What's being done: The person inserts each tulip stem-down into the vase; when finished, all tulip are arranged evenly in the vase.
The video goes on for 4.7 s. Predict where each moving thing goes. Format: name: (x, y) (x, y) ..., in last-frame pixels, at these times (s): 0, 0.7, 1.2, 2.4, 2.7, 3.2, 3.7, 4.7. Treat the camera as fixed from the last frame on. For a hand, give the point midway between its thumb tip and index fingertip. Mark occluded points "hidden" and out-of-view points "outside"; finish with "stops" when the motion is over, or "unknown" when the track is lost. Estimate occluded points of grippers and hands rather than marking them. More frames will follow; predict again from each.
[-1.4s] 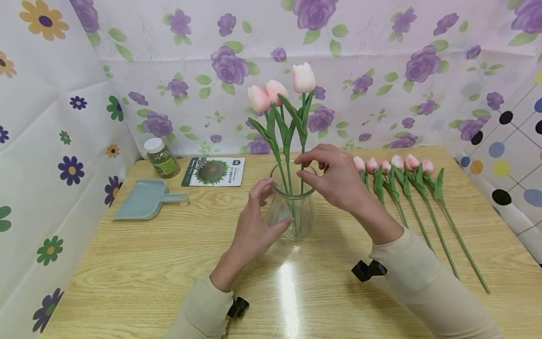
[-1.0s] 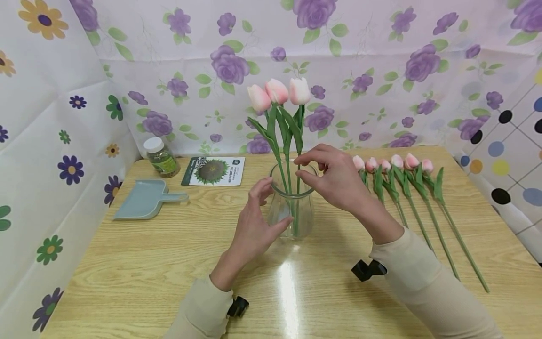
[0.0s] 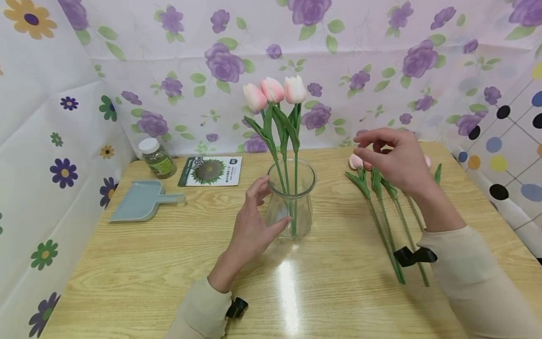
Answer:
pink tulip with green stem: (373, 207) (373, 207) (373, 207) (366, 208) (360, 207) (352, 205) (351, 192) (352, 167)
right hand: (350, 147) (362, 189) (361, 202) (354, 209) (350, 207) (344, 203) (342, 191) (344, 166)

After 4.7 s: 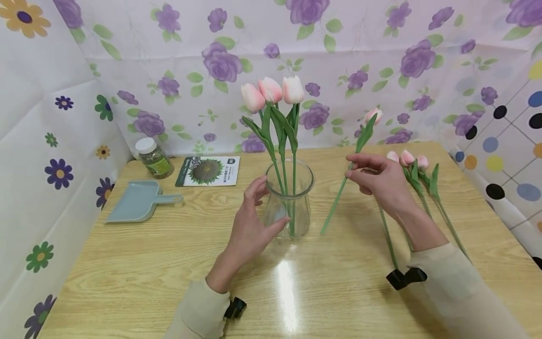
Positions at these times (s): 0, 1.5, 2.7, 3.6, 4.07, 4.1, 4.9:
pink tulip with green stem: (350, 169) (353, 141) (348, 112) (316, 134) (309, 142) (309, 142) (301, 158)
right hand: (342, 166) (347, 134) (329, 129) (304, 154) (300, 159) stops

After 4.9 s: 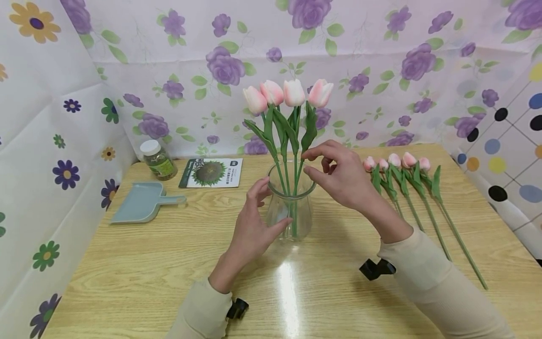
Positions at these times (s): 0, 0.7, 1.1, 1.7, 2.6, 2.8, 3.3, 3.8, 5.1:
deeper pink tulip with green stem: (382, 212) (382, 212) (382, 212) (382, 212) (382, 212) (382, 212) (384, 212) (378, 209) (363, 187)
right hand: (301, 164) (310, 166) (343, 158) (372, 170) (374, 199) (372, 202) (369, 206) (366, 201) (354, 178)

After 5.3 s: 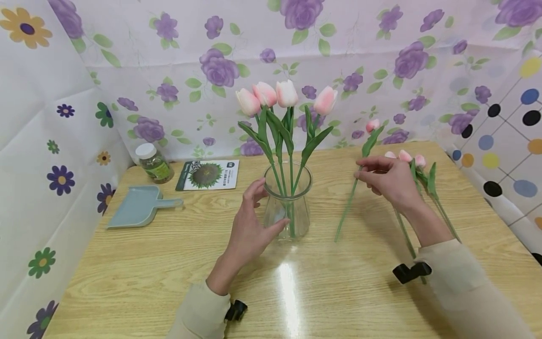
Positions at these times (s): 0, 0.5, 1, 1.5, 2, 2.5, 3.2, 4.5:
deeper pink tulip with green stem: (357, 176) (361, 160) (368, 142) (377, 129) (380, 108) (337, 124) (305, 148) (296, 163)
right hand: (350, 169) (354, 150) (362, 135) (366, 126) (353, 124) (317, 143) (294, 163) (331, 160)

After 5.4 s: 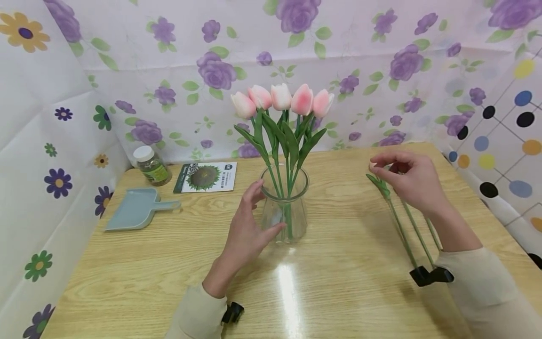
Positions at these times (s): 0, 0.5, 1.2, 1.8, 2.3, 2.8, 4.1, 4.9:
pink tulip with green stem: (395, 215) (395, 215) (395, 215) (393, 212) (387, 204) (378, 186) (375, 157) (373, 135)
right hand: (367, 167) (379, 188) (382, 200) (380, 209) (376, 198) (369, 180) (371, 148) (363, 133)

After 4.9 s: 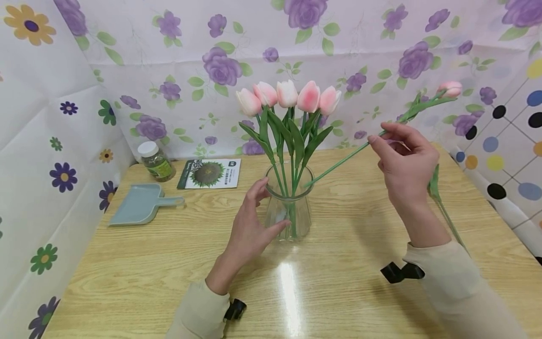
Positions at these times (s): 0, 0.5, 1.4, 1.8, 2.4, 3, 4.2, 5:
pink tulip with green stem: (382, 134) (381, 119) (317, 136) (297, 147) (284, 157) (267, 168) stops
right hand: (371, 132) (354, 134) (302, 157) (288, 169) (281, 179) (303, 175) (402, 170) (401, 192)

